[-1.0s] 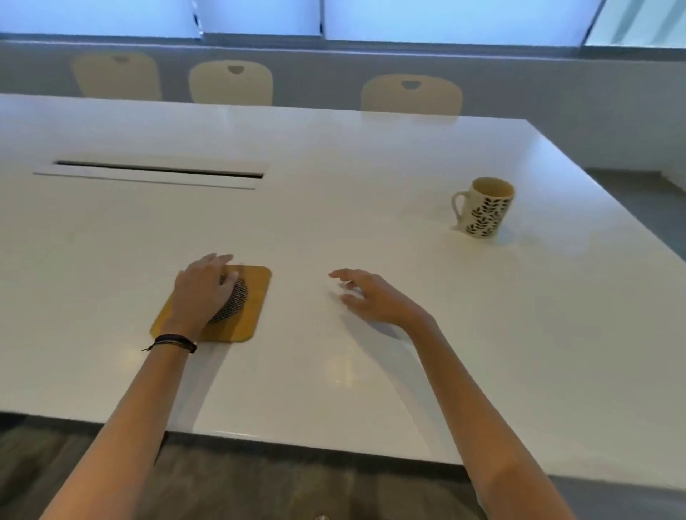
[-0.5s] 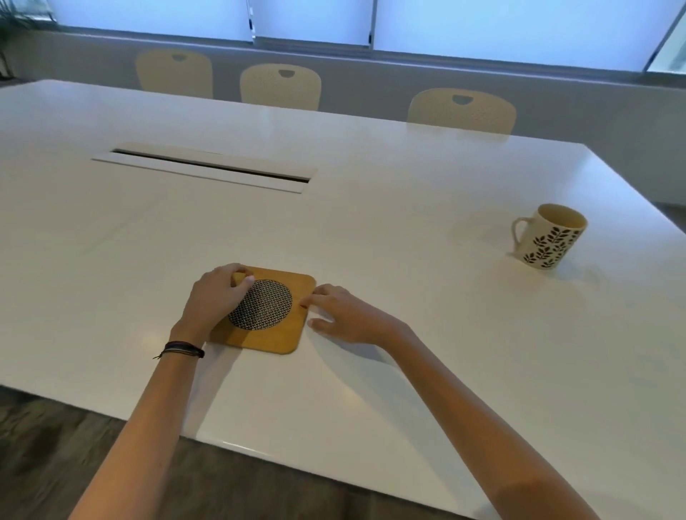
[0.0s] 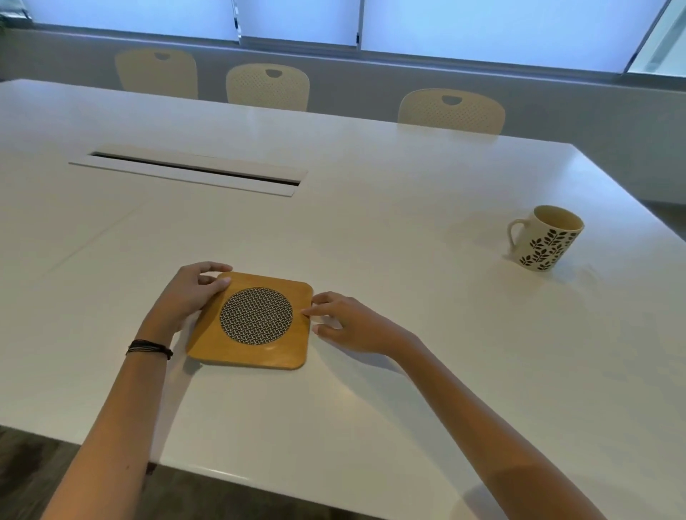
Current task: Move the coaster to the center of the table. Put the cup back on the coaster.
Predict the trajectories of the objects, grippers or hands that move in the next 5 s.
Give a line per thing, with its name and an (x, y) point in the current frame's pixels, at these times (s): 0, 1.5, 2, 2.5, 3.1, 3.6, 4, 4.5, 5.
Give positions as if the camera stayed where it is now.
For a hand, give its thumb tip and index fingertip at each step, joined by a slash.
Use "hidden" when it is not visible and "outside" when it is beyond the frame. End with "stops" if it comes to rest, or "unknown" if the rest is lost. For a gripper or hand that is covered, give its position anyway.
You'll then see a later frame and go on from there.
square wooden coaster with patterned center: (255, 318) (443, 339) stops
cream mug with black leaf pattern: (547, 238) (547, 238) (547, 238) (547, 238) (547, 238) (547, 235) (547, 237) (527, 236) (488, 251)
left hand: (231, 279)/(234, 270) (397, 293)/(397, 292) (409, 289)/(408, 289) (410, 287)/(406, 285) (508, 266)/(502, 243) (535, 245)/(534, 225) (541, 242)/(542, 225) (518, 242)/(524, 219) (481, 255)/(486, 228)
right hand: (313, 324)/(300, 309) (485, 318)/(482, 309) (489, 317)/(488, 307) (493, 316)/(489, 304) (543, 271)/(567, 255) (537, 246)/(559, 228) (534, 246)/(555, 225) (515, 245)/(538, 216) (474, 262)/(503, 227)

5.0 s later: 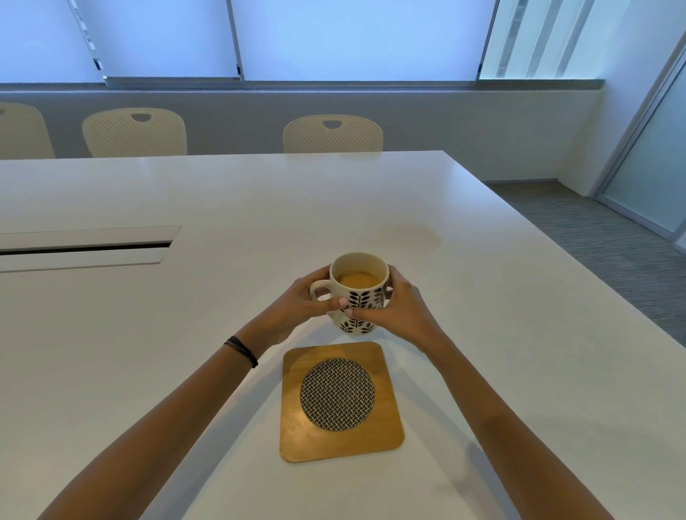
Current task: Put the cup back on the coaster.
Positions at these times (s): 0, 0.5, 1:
cream mug with black leaf pattern: (358, 293) (347, 334) (341, 368)
left hand: (350, 301)/(354, 268) (338, 345)/(340, 300) (332, 380)/(335, 328)
right hand: (345, 309)/(370, 263) (332, 352)/(356, 295) (327, 391)/(351, 322)

